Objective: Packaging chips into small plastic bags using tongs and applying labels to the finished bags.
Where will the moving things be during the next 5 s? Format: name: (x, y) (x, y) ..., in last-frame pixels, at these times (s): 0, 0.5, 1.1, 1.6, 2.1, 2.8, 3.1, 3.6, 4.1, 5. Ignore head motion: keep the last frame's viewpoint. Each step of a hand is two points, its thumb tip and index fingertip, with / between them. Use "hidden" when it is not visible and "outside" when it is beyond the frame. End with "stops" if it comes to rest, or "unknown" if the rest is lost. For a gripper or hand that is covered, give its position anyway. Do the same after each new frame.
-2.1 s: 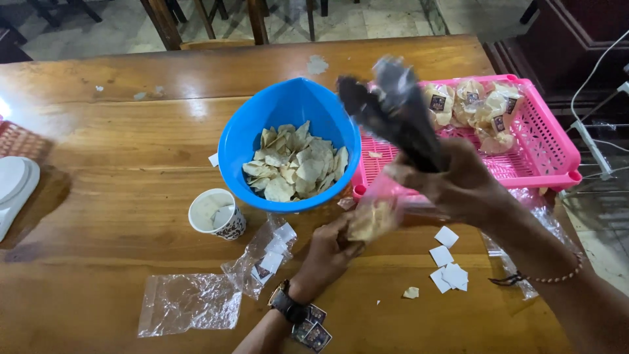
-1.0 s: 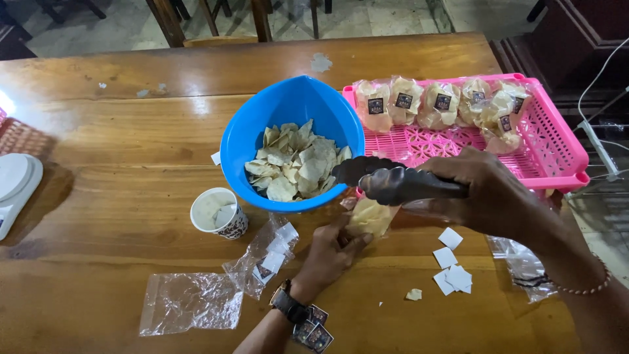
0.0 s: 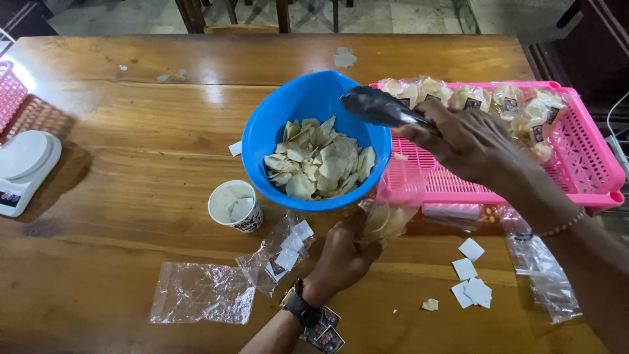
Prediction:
metal tongs with black grips: (396, 111) (349, 118) (356, 116) (411, 123) (480, 167) (466, 148) (438, 134) (380, 130) (382, 131) (406, 128)
small clear bag of chips: (389, 213) (388, 218) (386, 216) (381, 212) (380, 214) (386, 215) (391, 217) (393, 223) (395, 225) (392, 219)
small pale chip: hidden hidden hidden (346, 120) (397, 169) hidden hidden hidden hidden hidden
left hand: (385, 242)/(382, 212) (382, 244)/(381, 214) (381, 239)/(381, 211) (378, 238)/(377, 205) (380, 239)/(376, 214) (384, 247)/(386, 219) (387, 247)/(387, 228) (389, 248)/(388, 223) (391, 248)/(386, 226) (387, 243)/(386, 218)
right hand: (409, 136)/(418, 125) (353, 140)/(346, 101) (357, 129)/(368, 110) (428, 142)/(428, 122) (509, 189)/(499, 157) (485, 183)/(480, 137) (445, 165)/(446, 120) (390, 148)/(375, 111) (389, 148)/(375, 117) (405, 142)/(408, 121)

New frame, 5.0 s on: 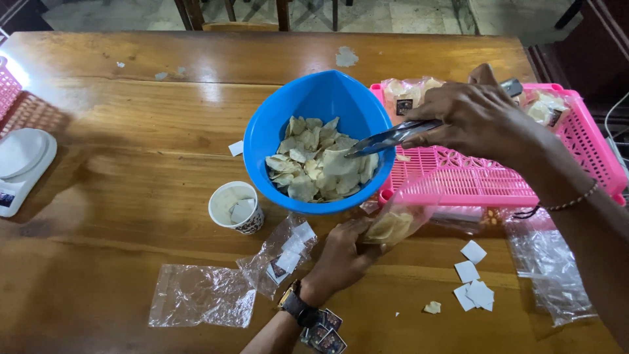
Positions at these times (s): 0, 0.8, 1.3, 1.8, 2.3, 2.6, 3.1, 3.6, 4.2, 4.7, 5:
metal tongs with black grips: (411, 130) (408, 143) (415, 144) (425, 148) (488, 160) (482, 176) (480, 177) (494, 187) (477, 201) (415, 149) (353, 137)
small clear bag of chips: (395, 222) (384, 217) (382, 213) (381, 211) (380, 211) (378, 212) (380, 212) (382, 213) (382, 216) (396, 227) (397, 225)
large pale chip: (337, 162) (339, 145) (345, 139) (353, 139) (403, 139) (395, 160) (389, 160) (403, 176) hidden hidden hidden
left hand: (390, 247)/(389, 221) (379, 239)/(379, 219) (378, 238)/(376, 218) (378, 235)/(369, 230) (380, 237)/(375, 209) (380, 238)/(376, 212) (380, 239)/(376, 216) (380, 240)/(375, 220) (382, 242)/(380, 219) (396, 256)/(403, 234) (395, 253)/(399, 236)
right hand: (410, 145)/(413, 123) (419, 158)/(417, 136) (426, 162)/(427, 154) (440, 166)/(441, 165) (501, 187)/(495, 162) (499, 199)/(501, 169) (494, 202)/(505, 168) (507, 209)/(516, 179) (499, 226)/(491, 192) (424, 171)/(428, 147) (357, 153)/(361, 121)

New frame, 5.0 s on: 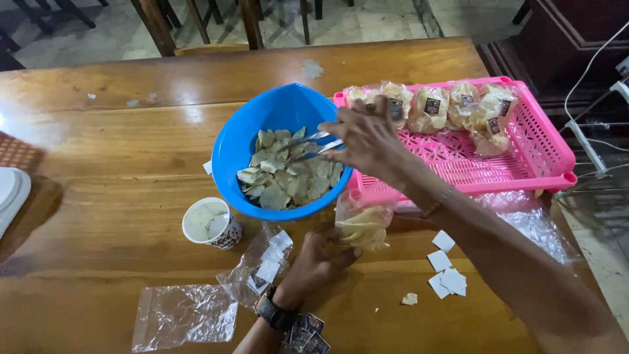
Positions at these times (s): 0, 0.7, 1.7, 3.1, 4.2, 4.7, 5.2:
metal tongs with black grips: (320, 144) (336, 159) stops
small clear bag of chips: (365, 222) (365, 221) (384, 241) (367, 238) (377, 242) (379, 241) (375, 236)
left hand: (364, 249)/(369, 233) (367, 248)/(369, 238) (377, 256)/(369, 223) (379, 260)/(377, 227) (364, 241)/(360, 229) (364, 242)/(354, 241) (360, 237)/(349, 238)
right hand: (326, 158)/(326, 128) (415, 162)/(403, 141) (384, 224)/(384, 215) (387, 241)/(382, 229) (395, 243)/(390, 229) (398, 226)/(409, 211) (386, 224)/(383, 196)

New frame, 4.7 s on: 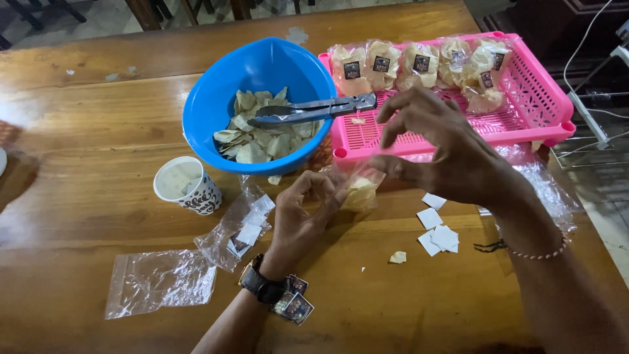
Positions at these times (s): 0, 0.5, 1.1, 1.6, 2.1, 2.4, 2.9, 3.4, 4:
small clear bag of chips: (359, 192) (356, 189) (355, 191) (360, 204) (357, 203) (357, 204) (358, 206) (357, 202) (355, 222)
left hand: (343, 195)/(333, 196) (340, 190)/(329, 194) (348, 189)/(342, 190) (351, 192)/(350, 184) (340, 187)/(340, 191) (338, 184)/(336, 168) (344, 193)/(338, 156) (360, 216)/(358, 177) (362, 211)/(343, 160)
right hand: (378, 172)/(388, 154) (366, 172)/(364, 147) (370, 163)/(371, 171) (378, 167)/(375, 185) (370, 179)/(366, 191) (373, 171)/(369, 196) (368, 177)/(371, 193) (369, 170)/(367, 187) (358, 201)/(369, 212)

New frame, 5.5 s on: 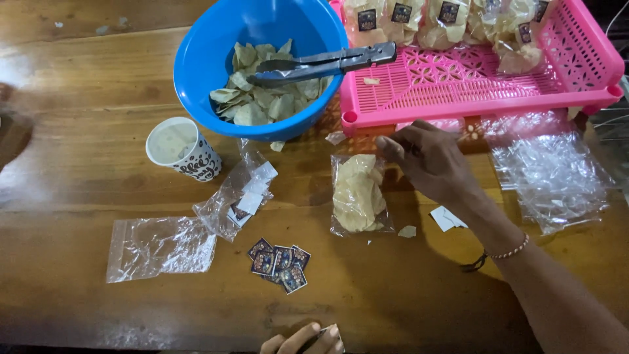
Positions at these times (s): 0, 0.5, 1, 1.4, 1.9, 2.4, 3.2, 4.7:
small black label sticker: (329, 336) (301, 287) (365, 164) (363, 165) (355, 167) (351, 172) (359, 185) (430, 108)
left hand: (334, 337)/(339, 336) (307, 297)/(308, 293) (348, 184)/(371, 179) (364, 186)/(370, 164) (349, 178)/(350, 154) (352, 178)/(355, 155) (363, 193)/(367, 162) (424, 192)/(428, 193)
right hand: (383, 151)/(387, 152) (382, 145)/(387, 153) (380, 155)/(370, 160) (371, 163)/(366, 165) (363, 170)/(364, 156) (366, 167)/(361, 162) (372, 176)/(370, 169) (453, 106)/(448, 107)

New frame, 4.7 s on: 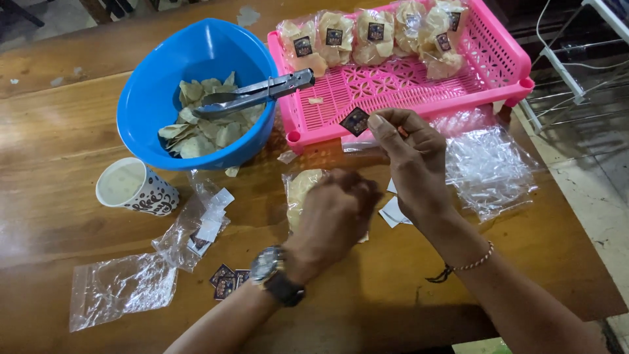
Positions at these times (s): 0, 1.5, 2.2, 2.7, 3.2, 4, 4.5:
small black label sticker: (355, 122) (312, 201) stops
left hand: (372, 198)/(375, 198) (309, 204)/(304, 214) (307, 206)/(297, 221) (294, 213)/(304, 196) (298, 212)/(293, 203) (389, 258)/(406, 252) (582, 262)/(563, 206)
right hand: (372, 118)/(371, 119) (316, 194)/(314, 189) (316, 203)/(313, 194) (315, 201)/(308, 193) (308, 202)/(307, 196) stops

